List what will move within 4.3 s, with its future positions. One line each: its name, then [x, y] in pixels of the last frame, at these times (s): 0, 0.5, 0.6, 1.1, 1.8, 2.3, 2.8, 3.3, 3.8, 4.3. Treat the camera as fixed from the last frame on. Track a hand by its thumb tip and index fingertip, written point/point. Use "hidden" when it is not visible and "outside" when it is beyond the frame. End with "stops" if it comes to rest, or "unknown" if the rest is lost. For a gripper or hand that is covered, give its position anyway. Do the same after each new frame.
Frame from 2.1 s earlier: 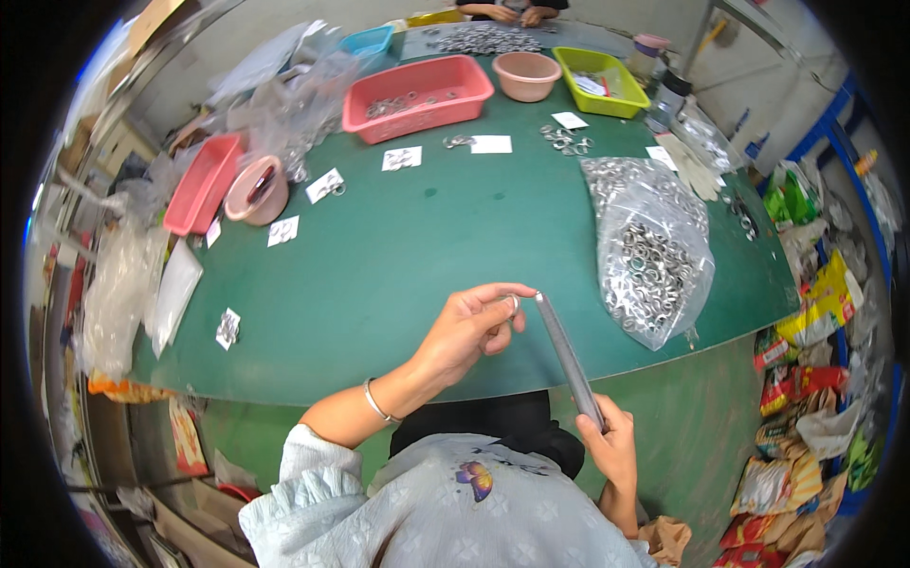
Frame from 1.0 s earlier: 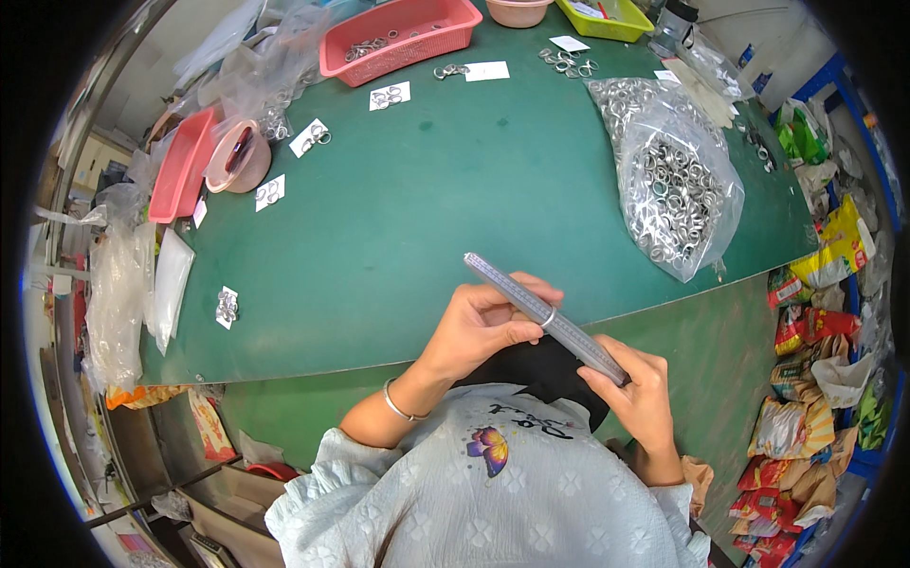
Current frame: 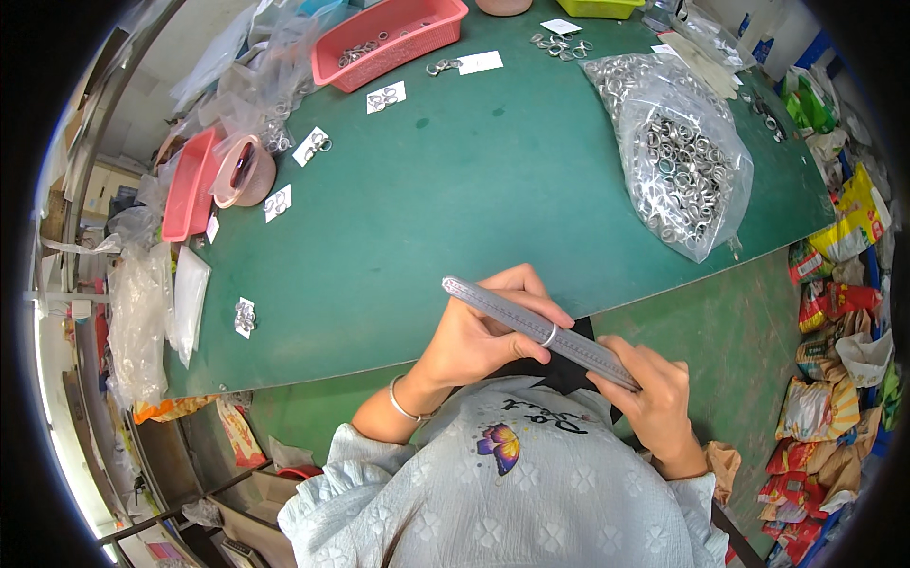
gray metal ring sizing mandrel: [545, 332] [546, 334] [545, 334] [537, 334] [530, 335] [530, 337] [540, 325] [541, 308] [536, 300] [542, 286]
silver ring: [550, 335] [552, 337] [551, 337] [544, 338] [539, 338] [537, 338] [546, 337] [535, 315] [528, 305] [527, 288]
left hand: [555, 362]/[563, 322] [556, 366]/[565, 324] [555, 365]/[565, 322] [548, 366]/[556, 324] [543, 365]/[552, 323] [541, 369]/[551, 323] [552, 365]/[559, 323] [534, 342]/[551, 305] [521, 325]/[543, 296] [523, 304]/[541, 279]
right hand: [591, 375]/[606, 340] [593, 381]/[607, 345] [594, 380]/[608, 344] [587, 379]/[602, 341] [583, 377]/[597, 339] [587, 380]/[599, 342] [579, 370]/[595, 335] [575, 373]/[592, 335] [572, 375]/[584, 336] [581, 344]/[593, 313]

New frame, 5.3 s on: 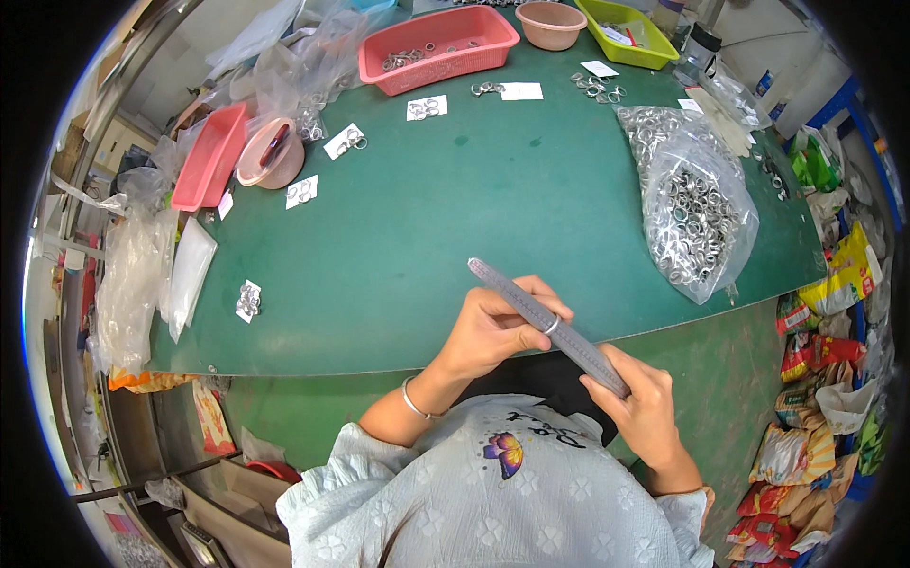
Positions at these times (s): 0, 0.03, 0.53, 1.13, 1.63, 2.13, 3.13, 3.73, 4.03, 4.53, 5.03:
gray metal ring sizing mandrel: [550, 325] [550, 327] [553, 331] [551, 342] [554, 327] [556, 321] [548, 325] [544, 343] [544, 339] [534, 339] hidden
silver ring: [552, 325] [552, 329] [558, 335] [558, 348] [557, 333] [552, 315] [551, 326] [547, 346] [545, 341] [533, 340] [533, 337]
left hand: [552, 346]/[565, 314] [550, 348]/[563, 318] [553, 359]/[568, 329] [551, 374]/[576, 341] [548, 353]/[573, 330] [540, 325]/[571, 311] [542, 348]/[566, 310] [546, 370]/[561, 336] [546, 368]/[559, 331] [533, 363]/[549, 330] [528, 358]/[551, 326]
right hand: [588, 378]/[600, 352] [587, 379]/[599, 354] [584, 387]/[593, 357] [580, 390]/[592, 362] [580, 387]/[593, 359] [581, 397]/[590, 360] [581, 405]/[586, 362] [580, 404]/[582, 365] stops

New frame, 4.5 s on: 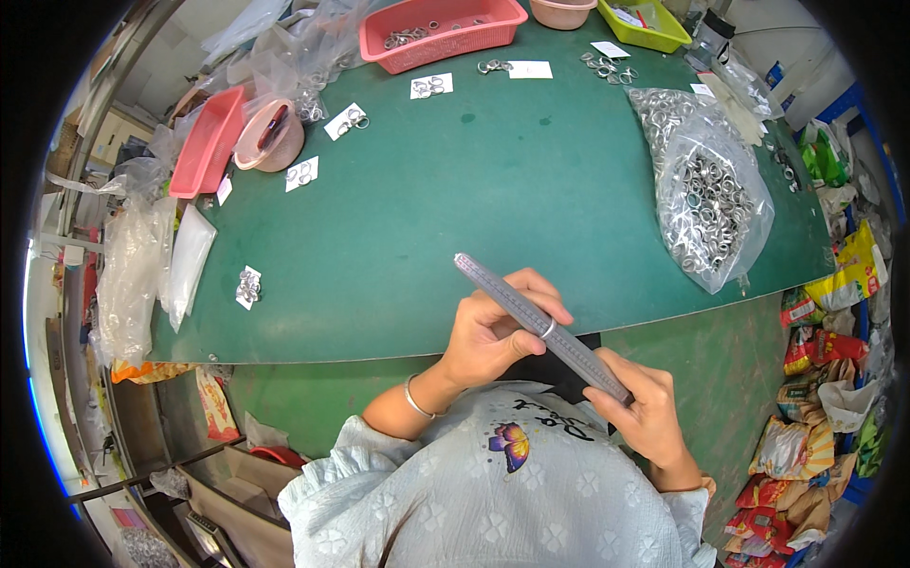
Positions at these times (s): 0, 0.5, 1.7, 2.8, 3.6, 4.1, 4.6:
gray metal ring sizing mandrel: [546, 327] hidden [556, 314] [577, 313] [584, 302] [612, 287] [616, 260]
silver ring: [547, 329] [548, 327] [559, 317] [560, 327] [461, 219] [486, 211] [495, 105]
left hand: [548, 354]/[564, 318] [543, 350]/[566, 315] [558, 342]/[574, 305] [565, 352]/[580, 312] [445, 218]/[484, 197] [465, 204]/[500, 204] [505, 113]/[495, 100]

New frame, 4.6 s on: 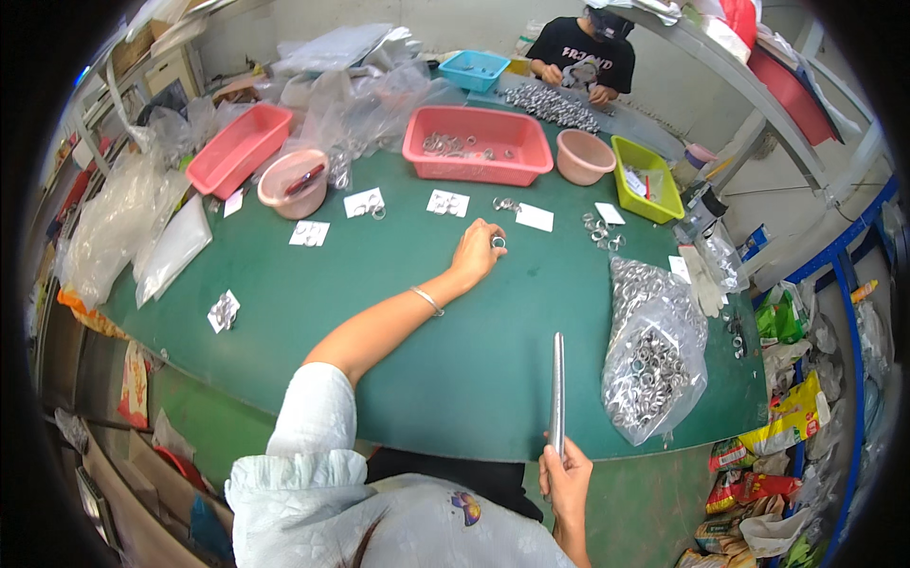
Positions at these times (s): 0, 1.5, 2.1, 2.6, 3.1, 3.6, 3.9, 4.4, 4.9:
gray metal ring sizing mandrel: [557, 406] [637, 461] [599, 425] [540, 442] [513, 454] [504, 450] [504, 451] [502, 456] [507, 452]
silver ring: [498, 243] [513, 215] stops
silver ring: hidden [644, 386] [561, 452] [483, 378] [515, 458] [507, 453] [509, 457] [511, 468] [513, 458]
left hand: [503, 252]/[499, 237] [641, 394]/[649, 384] [555, 464]/[570, 433] [480, 386]/[489, 362] [508, 473]/[521, 447] [500, 468]/[516, 446] [501, 473]/[517, 450] [511, 479]/[522, 458] [509, 471]/[522, 450]
right hand: [547, 447]/[544, 436] [609, 483]/[611, 470] [574, 452]/[558, 449] [545, 495]/[552, 472] [536, 502]/[549, 475] [526, 503]/[539, 477] [521, 509]/[532, 482] [519, 508]/[538, 479] [520, 505]/[540, 475]

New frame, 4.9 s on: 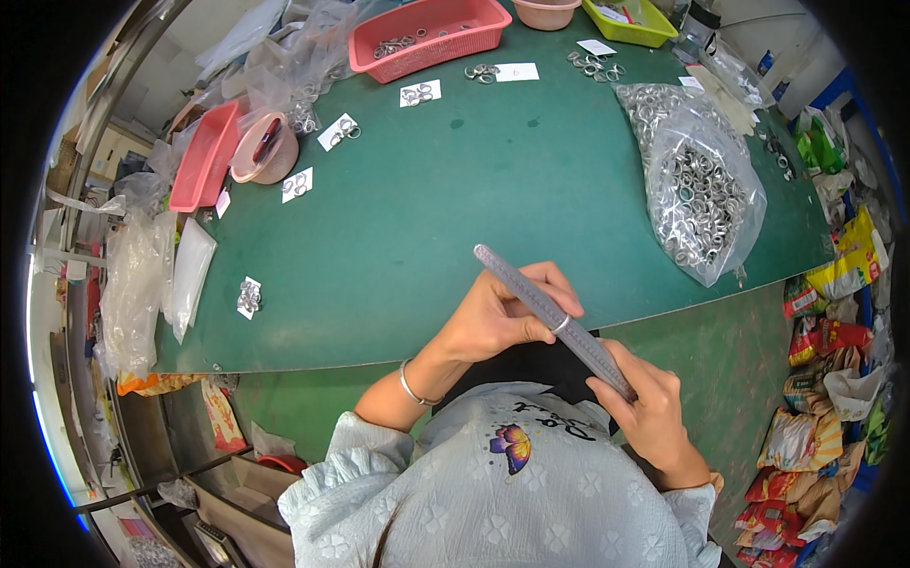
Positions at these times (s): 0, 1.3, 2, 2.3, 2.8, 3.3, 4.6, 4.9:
gray metal ring sizing mandrel: [559, 321] [558, 320] [556, 319] [556, 315] [550, 321] [549, 324] [559, 307] [560, 301]
silver ring: [562, 325] [557, 318] [555, 319] [555, 313] [551, 324] [552, 330] [557, 306] [546, 285]
left hand: [560, 343]/[572, 313] [553, 339]/[569, 311] [551, 338]/[566, 312] [555, 330]/[565, 308] [549, 343]/[562, 321] [547, 349]/[563, 325] [549, 323]/[570, 302] [540, 288]/[551, 269]
right hand: [591, 383]/[603, 340] [594, 398]/[596, 352] [591, 395]/[597, 349] [591, 387]/[600, 341] [593, 394]/[588, 356] [589, 395]/[584, 358] [587, 384]/[590, 344] [590, 369]/[596, 329]

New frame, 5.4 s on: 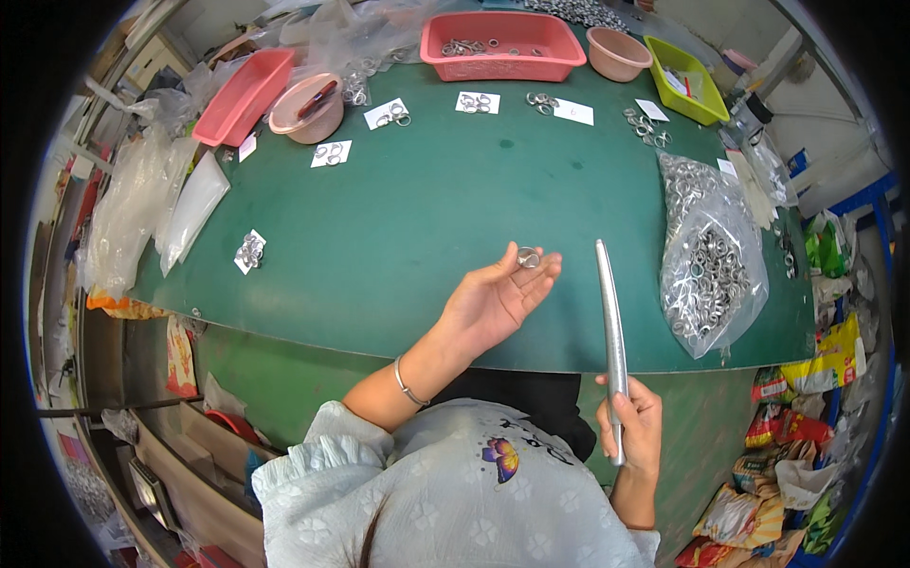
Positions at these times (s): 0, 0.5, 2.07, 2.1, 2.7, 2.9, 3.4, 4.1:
gray metal ring sizing mandrel: [614, 349] [610, 339] [617, 305] [615, 305] [617, 307] [611, 305] [697, 375] [697, 375]
silver ring: [529, 257] [484, 252] [287, 231] [276, 238] hidden hidden hidden hidden
left hand: [511, 244]/[534, 252] [491, 257]/[489, 243] [294, 233]/[285, 223] [284, 240]/[275, 230] [245, 278]/[233, 255] [263, 251]/[250, 222] [702, 285]/[712, 273] [704, 274]/[708, 278]
right hand: [614, 394]/[598, 381] [611, 368]/[597, 360] [604, 340]/[605, 332] [604, 340]/[605, 332] [611, 344]/[610, 338] [602, 343]/[607, 328] [672, 401]/[681, 383] [678, 396]/[685, 379]

